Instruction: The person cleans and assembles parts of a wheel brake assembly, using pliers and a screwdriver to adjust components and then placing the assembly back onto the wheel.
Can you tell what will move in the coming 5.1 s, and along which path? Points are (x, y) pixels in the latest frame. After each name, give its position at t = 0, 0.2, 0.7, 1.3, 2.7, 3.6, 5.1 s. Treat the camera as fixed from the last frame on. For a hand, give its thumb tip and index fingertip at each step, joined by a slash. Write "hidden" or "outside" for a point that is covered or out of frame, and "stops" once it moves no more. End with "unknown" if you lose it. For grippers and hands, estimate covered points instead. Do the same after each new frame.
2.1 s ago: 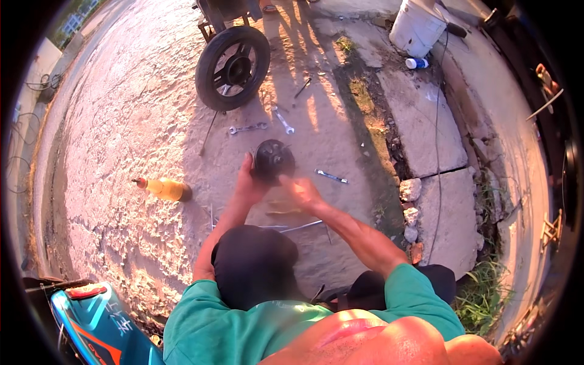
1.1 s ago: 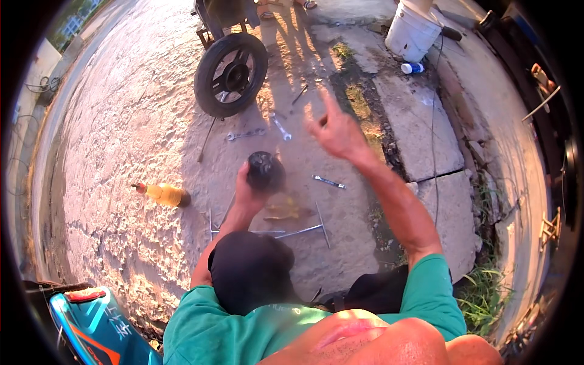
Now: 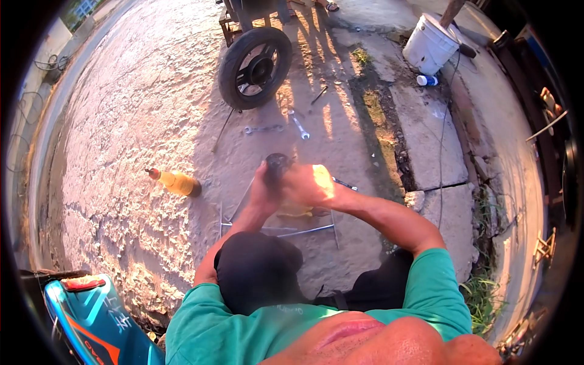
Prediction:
round black drum brake plate: (276, 170) (280, 170) (282, 171) (279, 172) (275, 169) (274, 165) (314, 161)
black metal brake lever arm: hidden hidden hidden (297, 182) (294, 179) (290, 177) (318, 176)
left hand: (265, 163)/(285, 160) (268, 164)/(288, 162) (269, 162)/(289, 161) (264, 160)/(285, 159) (255, 159)/(280, 156) (253, 157)/(277, 151) (233, 194)/(235, 192)
right hand: (286, 191)/(290, 181) (287, 190)/(291, 181) (291, 192)/(296, 182) (290, 189)/(293, 180) (285, 187)/(290, 177) (284, 183)/(288, 172) (315, 174)/(317, 185)

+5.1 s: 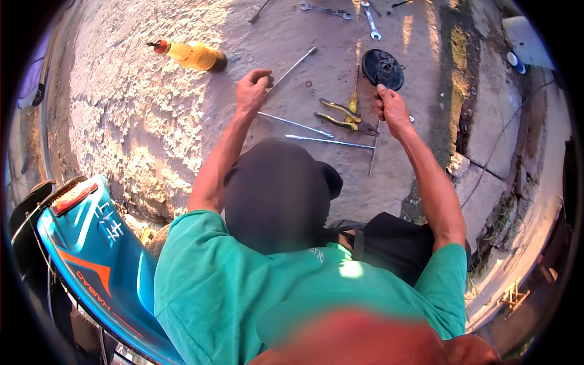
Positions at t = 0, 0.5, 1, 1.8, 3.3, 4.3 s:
round black drum brake plate: (382, 69) (389, 75) (391, 82) stops
yellow-handled screwdriver: (354, 99) (354, 99) (354, 99) (385, 102) (389, 105) (388, 93)
left hand: (267, 76)/(270, 74) (310, 102)/(313, 93) (353, 124)/(355, 111) (347, 104)/(347, 86) (337, 106)/(340, 92) (345, 94)/(342, 94)
right hand: (379, 85)/(376, 98) (385, 88)/(381, 100) (381, 93)/(377, 104) (377, 92)/(373, 104) (378, 96)/(376, 107) (384, 97)/(378, 109)

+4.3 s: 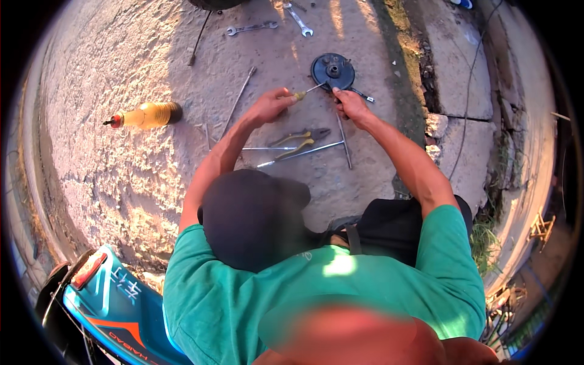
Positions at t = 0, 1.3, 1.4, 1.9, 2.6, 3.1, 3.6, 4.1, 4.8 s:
round black drum brake plate: (332, 72) (327, 73) (327, 74) (303, 77) stops
black metal brake lever arm: (332, 91) (329, 93) (329, 94) hidden hidden (309, 104) stops
yellow-handled screwdriver: (301, 95) (302, 107) (301, 111) (277, 118) (278, 120) (264, 115) (264, 99) (267, 98) (271, 108)
left hand: (294, 101)/(292, 101) (301, 114)/(295, 113) (300, 118)/(294, 113) (277, 127)/(269, 118) (273, 125)/(274, 129) (263, 123)/(257, 113) (258, 110)/(258, 98) (259, 107)/(255, 99) (270, 119)/(260, 115)
right hand: (334, 88)/(333, 102) (327, 87)/(324, 102) (327, 89)/(324, 103) (302, 93)/(299, 110) (301, 95)/(299, 110) (306, 99)/(311, 115) stops

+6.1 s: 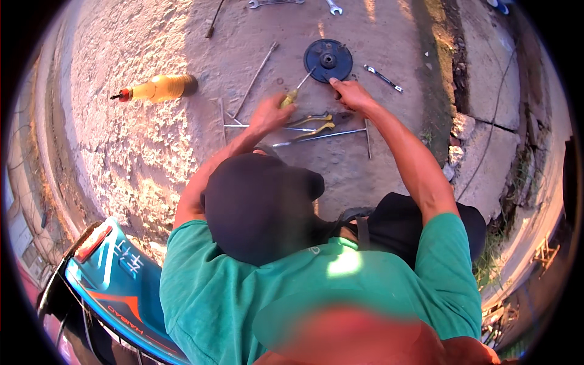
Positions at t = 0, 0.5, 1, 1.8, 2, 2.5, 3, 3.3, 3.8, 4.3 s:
round black drum brake plate: (328, 61) (329, 60) (328, 61) (328, 60) (331, 60) (330, 60) (330, 50) (311, 46) (276, 54) (259, 54)
black metal brake lever arm: (335, 87) (339, 87) (339, 88) (341, 88) (345, 86) (342, 83) (350, 75) (340, 73) (313, 85) (294, 74)
yellow-handled screwdriver: (292, 95) (289, 112) (286, 117) stops
left hand: (295, 107)/(288, 106) (282, 121)/(277, 115) (280, 86)/(281, 79) (273, 85)/(271, 83) (275, 85)/(274, 85) (277, 85)/(279, 84) (281, 85)/(283, 82) (276, 67)/(282, 59) (263, 63)/(271, 32) (251, 61)/(254, 33)
right hand: (331, 79)/(336, 99) (332, 78)/(336, 93) (332, 79)/(337, 92) (335, 77)/(337, 89) (342, 70)/(344, 81) (340, 67)/(347, 75) (346, 61)/(343, 67) (335, 60)/(327, 66) (307, 68)/(299, 75) (282, 78)/(299, 84)

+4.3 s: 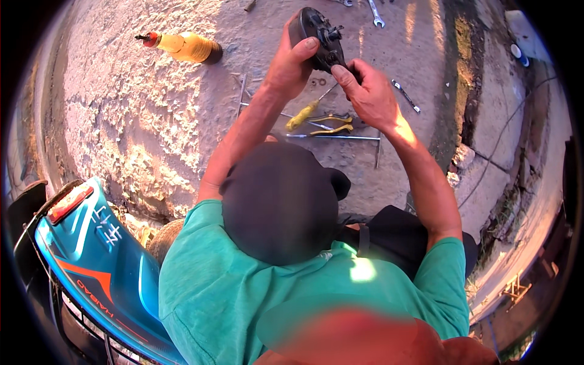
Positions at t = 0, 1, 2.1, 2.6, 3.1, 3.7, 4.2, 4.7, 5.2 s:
round black drum brake plate: (317, 38) (316, 36) (311, 38) (334, 40) (347, 53) (365, 48) (364, 48) (362, 49) (359, 49)
black metal brake lever arm: (345, 68) (347, 57) (374, 51) (370, 69) (369, 78) (391, 65) (395, 61) stops
small metal washer: (322, 82) (322, 82) (322, 82) (322, 82) hidden hidden (345, 56) (346, 58) (347, 65)
left hand: (312, 42)/(313, 17) (320, 39)/(324, 15) (303, 34)/(313, 21) (290, 27)/(328, 19) (309, 38)/(340, 37) (321, 84)/(324, 79) (338, 54)/(339, 48) (341, 57)/(341, 48) (342, 64)/(342, 49)
right hand: (335, 69)/(344, 80) (348, 63)/(347, 78) (383, 44)/(369, 65) (374, 52)/(350, 53) (372, 57)/(352, 60) (383, 52)/(369, 59) (381, 51)/(369, 57) stops

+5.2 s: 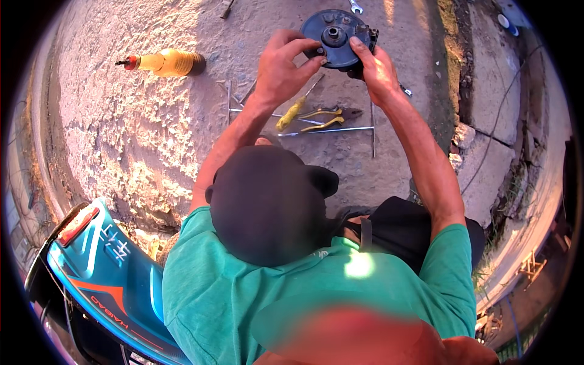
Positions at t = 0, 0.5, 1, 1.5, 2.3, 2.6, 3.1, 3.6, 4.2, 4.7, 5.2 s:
round black drum brake plate: (335, 39) (325, 43) (300, 33) (295, 34) (297, 33) (295, 37) (316, 43) (331, 53) (328, 55) (326, 56) (332, 54)
black metal brake lever arm: (372, 43) (361, 44) (369, 41) (335, 46) (332, 54) (325, 59) (336, 61) (346, 77) (336, 78) (334, 78) (334, 74)
yellow-handled screwdriver: (297, 106) (297, 106) (297, 106) (297, 106) (297, 106) (297, 106) (297, 106) (297, 106) (297, 106) (288, 102) (332, 44)
small metal washer: (322, 57) (316, 62) (306, 57) (311, 50) hidden hidden hidden hidden hidden hidden hidden
left hand: (317, 56)/(314, 42) (284, 28)/(316, 33) (267, 32)/(292, 25) (276, 37)/(293, 32) (284, 41)/(295, 33) (283, 44)/(292, 36) (300, 47)/(316, 43) (320, 51)/(331, 59) (314, 58)/(300, 73) (290, 107)/(286, 98) (328, 50)/(334, 42)
right hand: (354, 39)/(346, 50) (350, 38)/(343, 46) (368, 37)/(349, 39) (336, 50)/(337, 48) (329, 61)/(330, 44) (324, 66)/(324, 49) (332, 68)/(341, 53) (344, 74)/(347, 81) (336, 76)/(341, 85) stops

